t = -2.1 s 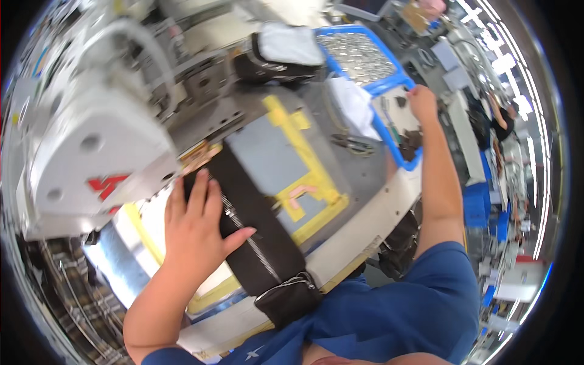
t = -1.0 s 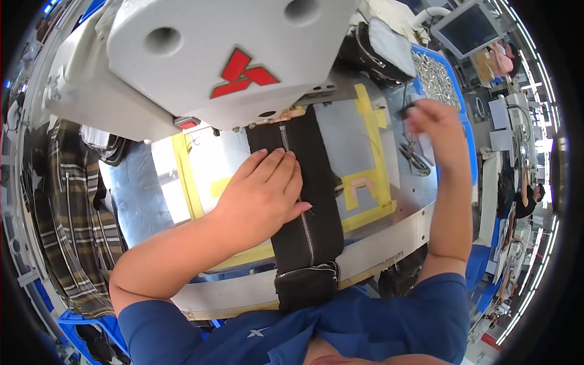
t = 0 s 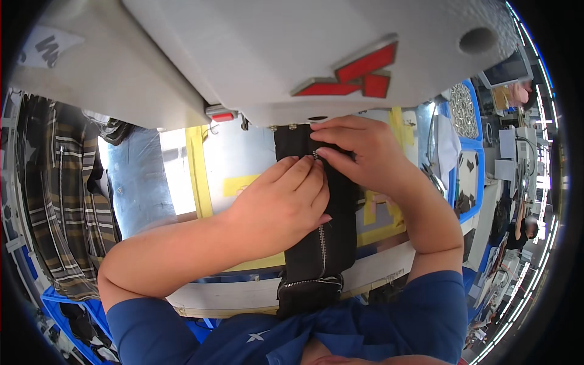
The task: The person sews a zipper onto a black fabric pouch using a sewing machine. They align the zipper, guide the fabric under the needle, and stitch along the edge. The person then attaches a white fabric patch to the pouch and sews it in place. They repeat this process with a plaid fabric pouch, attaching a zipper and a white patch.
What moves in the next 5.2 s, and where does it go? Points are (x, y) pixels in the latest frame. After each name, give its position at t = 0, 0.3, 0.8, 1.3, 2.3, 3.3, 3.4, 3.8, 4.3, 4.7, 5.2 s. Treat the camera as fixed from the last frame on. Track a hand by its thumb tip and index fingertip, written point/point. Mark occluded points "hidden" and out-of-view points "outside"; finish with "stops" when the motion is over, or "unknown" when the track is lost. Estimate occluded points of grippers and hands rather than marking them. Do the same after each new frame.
black zippered pouch panel: (320, 224) (321, 221) (318, 221) (299, 218) (298, 223) (310, 215) (312, 215) (318, 220) stops
small dark fabric tab: (316, 144) (313, 142) (308, 140) (289, 132) (288, 136) hidden hidden hidden hidden hidden hidden
silver metal clasp: hidden hidden hidden hidden hidden hidden hidden hidden (329, 144) (312, 140) hidden
left hand: (318, 218)/(322, 179) (318, 204)/(313, 155) (304, 200)/(305, 150) (290, 191)/(283, 138) (288, 196)/(284, 141) (294, 209)/(297, 146) (294, 210)/(298, 145) (297, 215)/(307, 163) (305, 215)/(318, 156) (305, 213)/(313, 148) (304, 213)/(313, 143)
right hand: (326, 152)/(317, 138) (326, 152)/(317, 139) (326, 164)/(321, 149) (309, 157)/(302, 138) (307, 159)/(299, 139) (398, 122)/(395, 109) (446, 93)/(443, 92) (453, 107)/(453, 107) (348, 143)/(335, 130) (332, 148)/(329, 141) (323, 125)/(324, 120)

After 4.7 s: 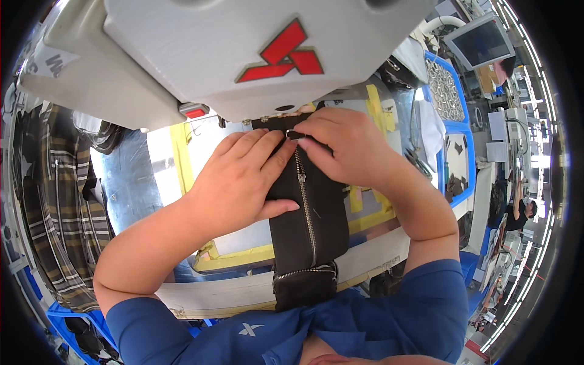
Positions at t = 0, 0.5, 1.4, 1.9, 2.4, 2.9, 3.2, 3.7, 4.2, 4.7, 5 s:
black zippered pouch panel: (306, 212) (307, 211) (307, 207) (303, 209) (281, 210) (278, 209) stops
left hand: (289, 205)/(291, 141) (289, 205)/(291, 137) (281, 198)/(288, 138) (282, 196)/(279, 137) (268, 188)/(258, 133) (271, 188)/(260, 132) (275, 189)/(261, 132) (279, 192)/(260, 130) (286, 211)/(257, 130) (282, 207)/(260, 125) (281, 205)/(259, 125)
right hand: (310, 140)/(307, 133) (300, 119)/(301, 114) (308, 140)/(302, 127) (302, 137)/(296, 125) (282, 134)/(284, 130) (283, 135)/(277, 125) (283, 140)/(280, 121) (281, 182)/(281, 124) stops

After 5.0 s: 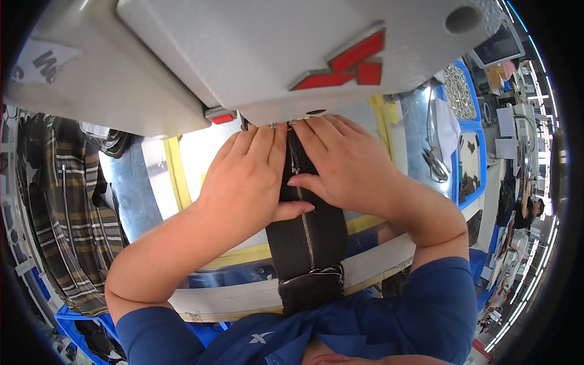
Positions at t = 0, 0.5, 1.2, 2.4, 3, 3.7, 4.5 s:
black zippered pouch panel: (303, 210) (303, 210) (297, 210) (308, 224) stops
white-backed black pocket piece: (432, 55) (432, 55) (432, 55) (431, 48) (325, 223) (314, 228) (314, 230)
left hand: (301, 207)/(279, 125) (300, 206)/(278, 123) (120, 118)/(104, 119) (97, 142)/(88, 139) (283, 182)/(269, 145) (267, 186)/(268, 169) (275, 191)/(273, 181)
right hand: (299, 181)/(301, 121) (299, 181)/(301, 121) (289, 174)/(293, 115) (421, 62)/(421, 57) (332, 163)/(336, 149) (305, 185)/(302, 175) (305, 187)/(304, 180)

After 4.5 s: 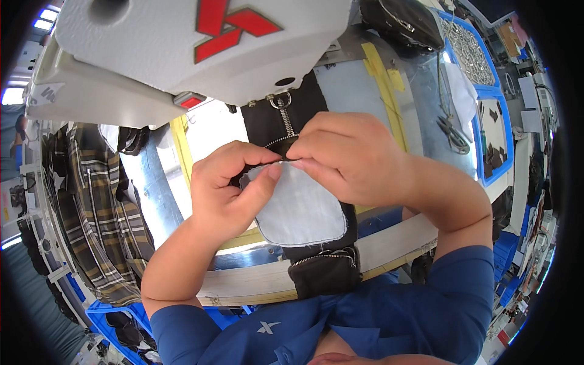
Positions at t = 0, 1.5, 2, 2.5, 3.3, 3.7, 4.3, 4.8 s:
white-backed black pocket piece: (298, 203) (299, 201) (298, 181) (293, 145) (282, 148) (276, 140) (281, 142) (292, 139)
left hand: (274, 169)/(272, 159) (278, 165)/(274, 159) (265, 136)/(260, 136) (251, 104)/(243, 96) (243, 111)/(240, 99) (241, 107)/(233, 95) (246, 104)/(237, 93) (248, 106)/(244, 91)
right hand: (303, 163)/(298, 156) (299, 157)/(297, 150) (296, 130)/(298, 125) (290, 89)/(301, 87) (287, 97)/(299, 95) (282, 94)/(296, 91) (297, 96)/(293, 89) (293, 84)/(306, 82)

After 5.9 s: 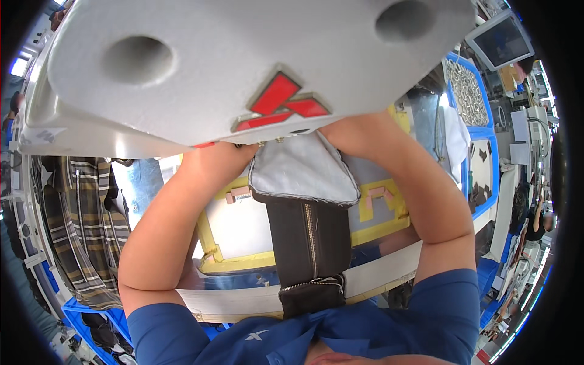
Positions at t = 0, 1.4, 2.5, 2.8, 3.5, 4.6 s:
black zippered pouch panel: (309, 224) (309, 224) (309, 224) (309, 224) (309, 234) (356, 255)
white-backed black pocket piece: (299, 170) (302, 167) (285, 167) (285, 164) (295, 160) (427, 176)
left hand: (253, 139)/(248, 122) (275, 206)/(297, 170) (267, 214)/(275, 182) (276, 220)/(275, 182) (296, 234)/(305, 189) (288, 321)/(300, 319)
right hand: (306, 113)/(324, 116) (309, 114)/(319, 115) (306, 117)/(293, 106) (300, 119)/(288, 103) (319, 110)/(322, 108) (436, 193)/(449, 178)

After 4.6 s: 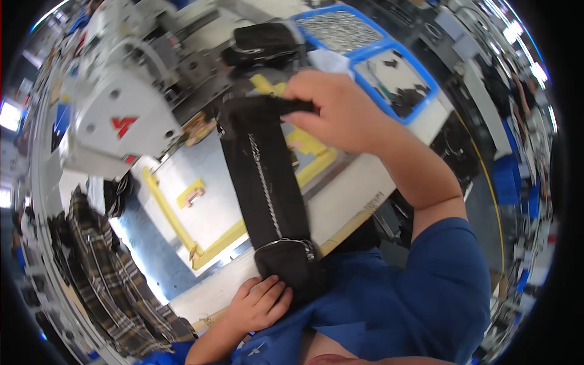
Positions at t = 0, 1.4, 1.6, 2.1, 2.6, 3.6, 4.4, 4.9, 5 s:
plaid-lined black zipper panel: (108, 278) (108, 278) (108, 282) (107, 283) (110, 283) (226, 235) (228, 216) (210, 212) (216, 216)
left hand: (281, 299)/(289, 291) (114, 281)/(103, 284) (115, 288)/(105, 292) (109, 298)/(109, 302) (111, 307)/(106, 302) (197, 274)/(204, 268) (193, 240)/(210, 213) (207, 196)/(195, 171) (219, 203)/(206, 176)
right hand: (289, 116)/(289, 97) (363, 132)/(362, 129) (348, 135)/(348, 133) (340, 146)/(339, 143) (334, 152)/(333, 149) (257, 268)/(236, 233) (275, 256)/(253, 238) (202, 183)/(177, 150) (212, 195)/(185, 167)

